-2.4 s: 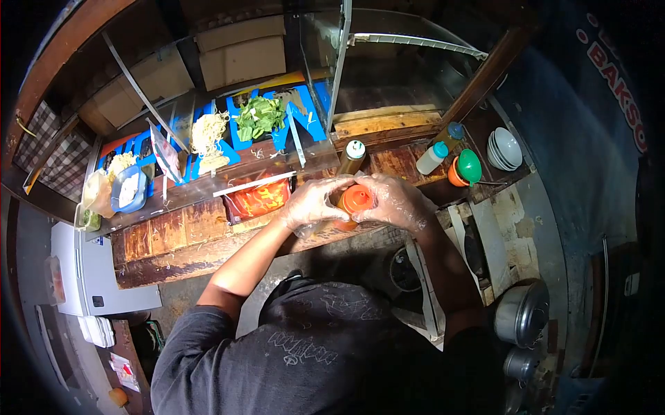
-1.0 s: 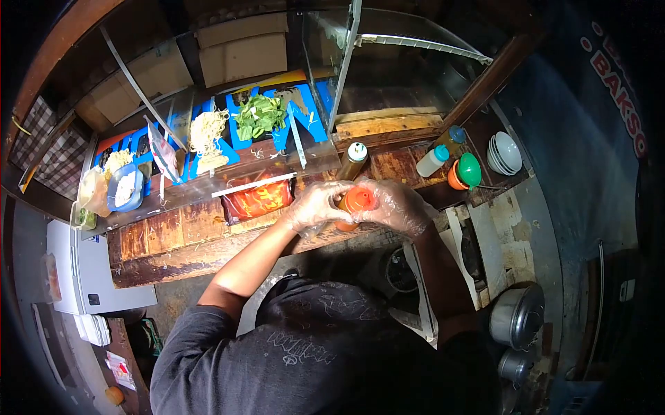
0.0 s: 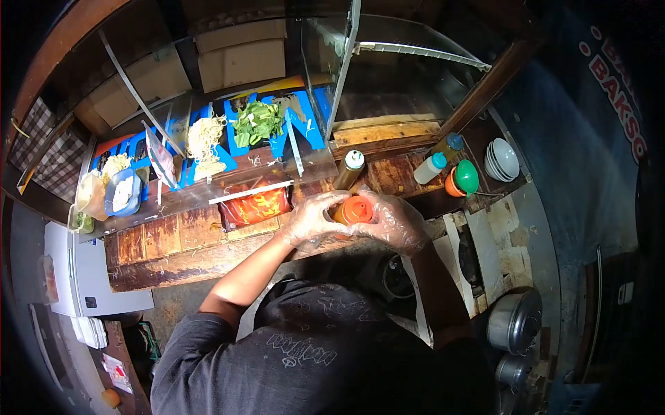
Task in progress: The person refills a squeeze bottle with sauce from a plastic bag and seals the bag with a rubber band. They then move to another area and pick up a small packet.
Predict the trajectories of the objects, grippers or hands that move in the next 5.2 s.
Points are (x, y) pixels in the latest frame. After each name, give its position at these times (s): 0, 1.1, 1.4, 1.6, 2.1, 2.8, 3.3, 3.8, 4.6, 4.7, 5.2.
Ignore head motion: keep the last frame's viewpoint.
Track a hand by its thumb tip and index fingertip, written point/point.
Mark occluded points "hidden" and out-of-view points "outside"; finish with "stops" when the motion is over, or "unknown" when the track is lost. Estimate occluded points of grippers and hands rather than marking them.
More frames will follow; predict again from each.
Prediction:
orange sauce squeeze bottle with red cap: (352, 213) (352, 212) (352, 213) (353, 213) (351, 217) (354, 216) (384, 205) (400, 177) (394, 161) stops
left hand: (349, 231)/(344, 195) (351, 231)/(347, 199) (351, 229)/(346, 200) (351, 230)/(347, 200) (341, 237)/(337, 208) (344, 232)/(344, 210) (379, 222)/(373, 201) (395, 192)/(388, 171) (392, 175)/(383, 160) (388, 174)/(379, 159) (386, 195)/(377, 179)
right hand: (355, 228)/(364, 203) (356, 225)/(365, 198) (354, 225)/(365, 199) (353, 227)/(366, 200) (351, 239)/(365, 210) (348, 235)/(361, 212) (373, 225)/(388, 204) (388, 193)/(400, 174) (387, 183)/(397, 172) (387, 182)/(396, 171) (383, 201)/(399, 179)

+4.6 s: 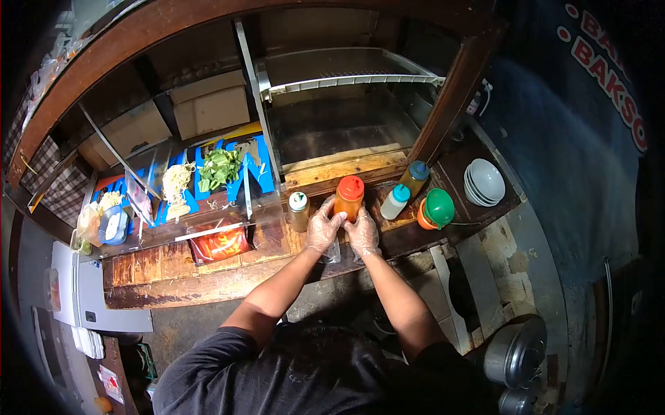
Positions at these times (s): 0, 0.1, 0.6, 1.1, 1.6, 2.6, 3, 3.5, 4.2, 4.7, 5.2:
red-orange plastic sauce bag: (219, 244) (219, 244) (219, 244) (219, 244) (219, 244) (216, 244) (224, 243) (227, 243) (222, 261) stops
left hand: (345, 213)/(337, 198) (343, 212)/(335, 197) (334, 234)/(329, 218) (285, 261)/(279, 247) (223, 265)/(216, 252) (185, 247)/(184, 237) (194, 241)/(198, 238) (191, 238)/(197, 236) (187, 266)/(192, 259) (190, 262)/(197, 256) (190, 259)/(196, 253)
right hand: (345, 221)/(356, 209) (346, 220)/(356, 208) (338, 240)/(356, 216) (293, 267)/(307, 243) (254, 267)/(265, 244) (240, 232)/(253, 223) (245, 226)/(249, 233) (251, 228)/(257, 231) (249, 253)/(252, 247) (250, 248)/(253, 244) (247, 242)/(251, 243)

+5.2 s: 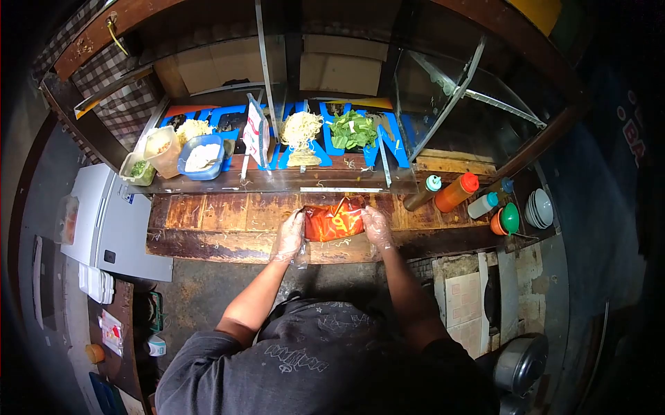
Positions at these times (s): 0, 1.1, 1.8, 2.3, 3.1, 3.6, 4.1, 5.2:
red-orange plastic sauce bag: (334, 221) (325, 233) (248, 264) (173, 302) (136, 366) (119, 373) (110, 374) (104, 389)
left hand: (301, 214)/(304, 209) (281, 232)/(290, 228) (209, 279)/(216, 272) (150, 322)/(155, 316) (134, 389)/(133, 381) (123, 396)/(122, 389) (119, 400)/(120, 395) (108, 407)/(106, 401)
right hand: (364, 209)/(363, 210) (364, 219)/(363, 221) (277, 233)/(273, 236) (186, 270)/(185, 268) (127, 336)/(129, 338) (108, 346)/(111, 348) (96, 350)/(100, 352) (93, 369)/(97, 370)

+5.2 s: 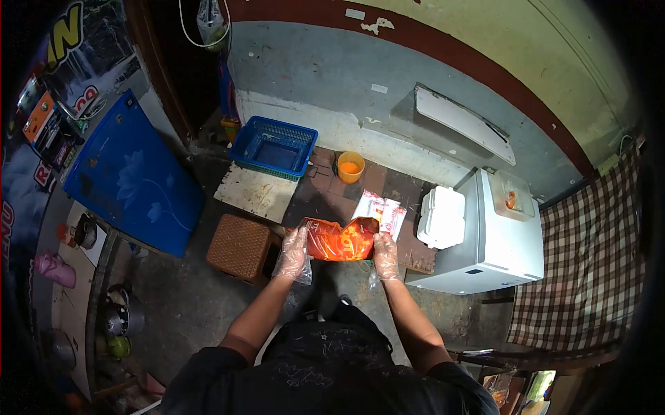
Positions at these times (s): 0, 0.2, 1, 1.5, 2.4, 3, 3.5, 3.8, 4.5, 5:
red-orange plastic sauce bag: (340, 240) (340, 229) (334, 191) (318, 183) (310, 185) (309, 183) stops
left hand: (303, 229)/(311, 224) (305, 218)/(312, 215) (309, 189)/(309, 191) (297, 183)/(298, 181) (291, 192)/(292, 187) (290, 191)/(291, 187) (293, 186)/(291, 182) (297, 187)/(292, 182) (324, 170)/(322, 168) (320, 169)/(318, 168)
right hand: (376, 234)/(372, 238) (374, 220)/(369, 225) (358, 174)/(357, 178) (338, 168)/(337, 170) (324, 169)/(322, 171) (321, 167)/(319, 168) (320, 169)/(319, 165) (322, 173)/(325, 167) (334, 181)/(337, 174) (334, 168)/(338, 165)

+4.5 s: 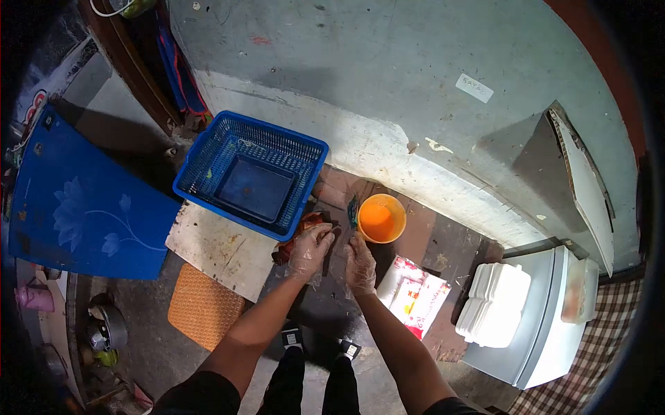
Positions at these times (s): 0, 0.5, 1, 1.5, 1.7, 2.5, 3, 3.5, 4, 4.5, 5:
small teal packet: (353, 212) (353, 212) (353, 212) (352, 211) (353, 205) (348, 230) (357, 249) (376, 276) (416, 313) (466, 335) (492, 362)
left hand: (331, 236)/(328, 226) (324, 231)/(322, 225) (339, 219)/(336, 210) (329, 226)/(333, 215) (329, 227)/(332, 216) (336, 232)/(337, 216) (338, 246)/(342, 242) (350, 283)/(354, 278) (384, 322)/(388, 314) (425, 356)/(428, 340) (447, 382)/(452, 364)
right hand: (348, 249)/(356, 234) (351, 231)/(359, 226) (349, 239)/(357, 233) (345, 229)/(352, 227) (348, 222)/(350, 224) (349, 251)/(352, 256) (363, 265)/(365, 264) (382, 296)/(381, 294) (428, 326)/(423, 324) (475, 355)/(468, 350) (489, 383)/(492, 377)

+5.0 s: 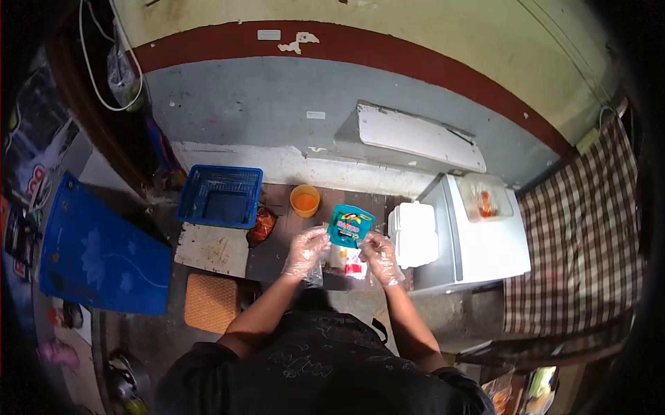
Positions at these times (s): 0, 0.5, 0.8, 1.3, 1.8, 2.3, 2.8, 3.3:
small teal packet: (350, 226) (375, 265) (413, 307) (454, 403) outside outside outside outside
left hand: (326, 237)/(328, 232) (348, 263)/(351, 260) (388, 298)/(392, 294) (439, 387)/(441, 383) outside outside outside outside
right hand: (362, 242)/(362, 239) (378, 283)/(377, 281) (411, 324)/(410, 321) (442, 412)/(442, 408) outside outside outside outside

